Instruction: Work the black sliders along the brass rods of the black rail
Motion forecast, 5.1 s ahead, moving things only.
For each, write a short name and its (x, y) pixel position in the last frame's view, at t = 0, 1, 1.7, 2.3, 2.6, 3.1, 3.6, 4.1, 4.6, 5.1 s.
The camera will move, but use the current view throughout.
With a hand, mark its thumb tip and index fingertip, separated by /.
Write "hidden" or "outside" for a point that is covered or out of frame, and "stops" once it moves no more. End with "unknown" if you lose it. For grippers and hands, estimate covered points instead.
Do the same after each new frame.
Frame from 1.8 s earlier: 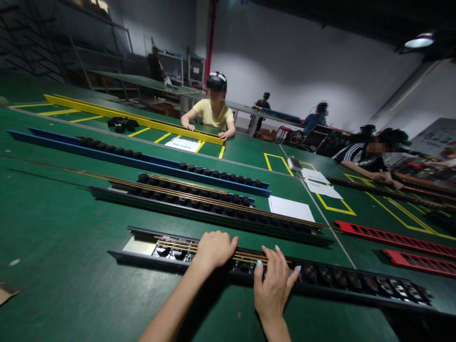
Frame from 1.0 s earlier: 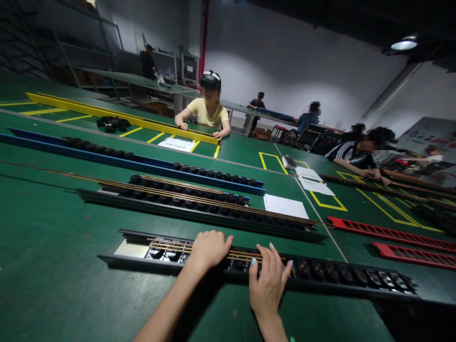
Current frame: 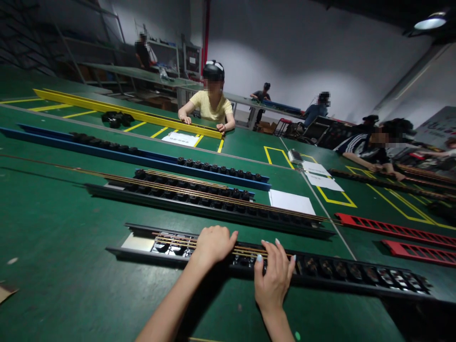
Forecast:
right hand: (261, 259)/(263, 244) (260, 258)/(266, 240) (261, 258)/(266, 241) (260, 258)/(267, 240) (252, 261)/(263, 240) (246, 265)/(255, 241) (241, 266)/(251, 242) (241, 265)/(249, 242) (244, 263)/(251, 240) (245, 263)/(253, 240)

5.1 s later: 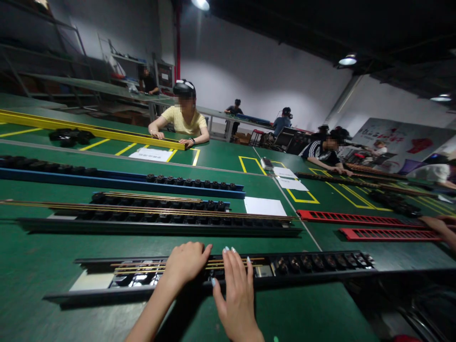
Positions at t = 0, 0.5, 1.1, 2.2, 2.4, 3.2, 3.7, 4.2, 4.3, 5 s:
right hand: (217, 277)/(224, 251) (210, 286)/(214, 257) (211, 285)/(215, 257) (212, 285)/(215, 257) (213, 284)/(216, 256) (208, 291)/(212, 260) (205, 294)/(207, 263) (203, 294)/(206, 263) (204, 295)/(205, 264) (207, 290)/(210, 260)

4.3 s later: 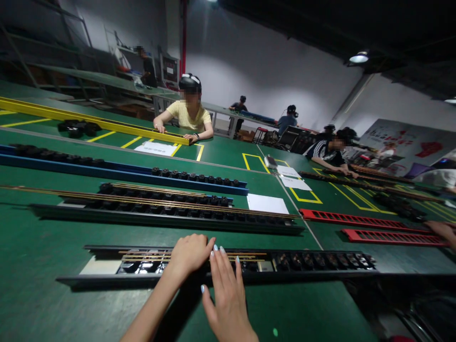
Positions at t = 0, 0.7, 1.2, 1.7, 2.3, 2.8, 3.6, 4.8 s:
left hand: (215, 237)/(206, 249) (215, 237)/(206, 248) (198, 228)/(193, 237) (192, 229)/(185, 240) stops
right hand: (209, 285)/(211, 256) (212, 280)/(216, 252) (212, 280)/(215, 252) (215, 279)/(218, 251) (233, 265)/(241, 242) (232, 264)/(248, 242) (225, 271)/(236, 246) (213, 279)/(219, 252)

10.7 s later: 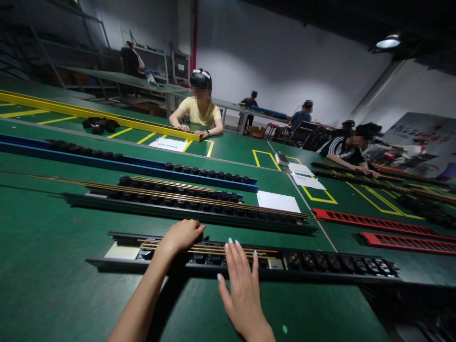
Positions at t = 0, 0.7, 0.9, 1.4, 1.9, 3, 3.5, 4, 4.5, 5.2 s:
left hand: (205, 226)/(199, 235) (205, 226)/(199, 235) (205, 226)/(199, 236) (205, 226)/(199, 236) (204, 226)/(200, 233) (203, 224)/(200, 212) (203, 225)/(202, 210) (204, 225)/(202, 210) (203, 224)/(201, 210) (205, 226)/(199, 232)

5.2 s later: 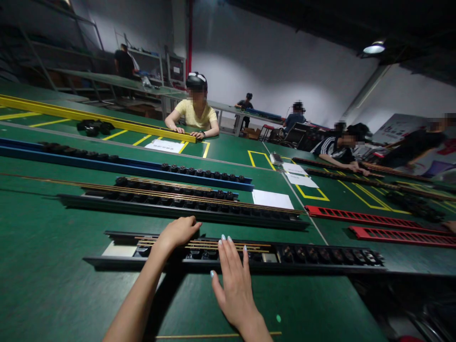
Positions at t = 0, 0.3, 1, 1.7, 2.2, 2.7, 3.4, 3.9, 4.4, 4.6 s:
right hand: (219, 271)/(218, 244) (218, 271)/(216, 244) (208, 276)/(206, 247) (210, 277)/(207, 248) (202, 279)/(198, 250) (203, 281)/(198, 250) (188, 284)/(190, 252) (190, 279)/(192, 248) stops

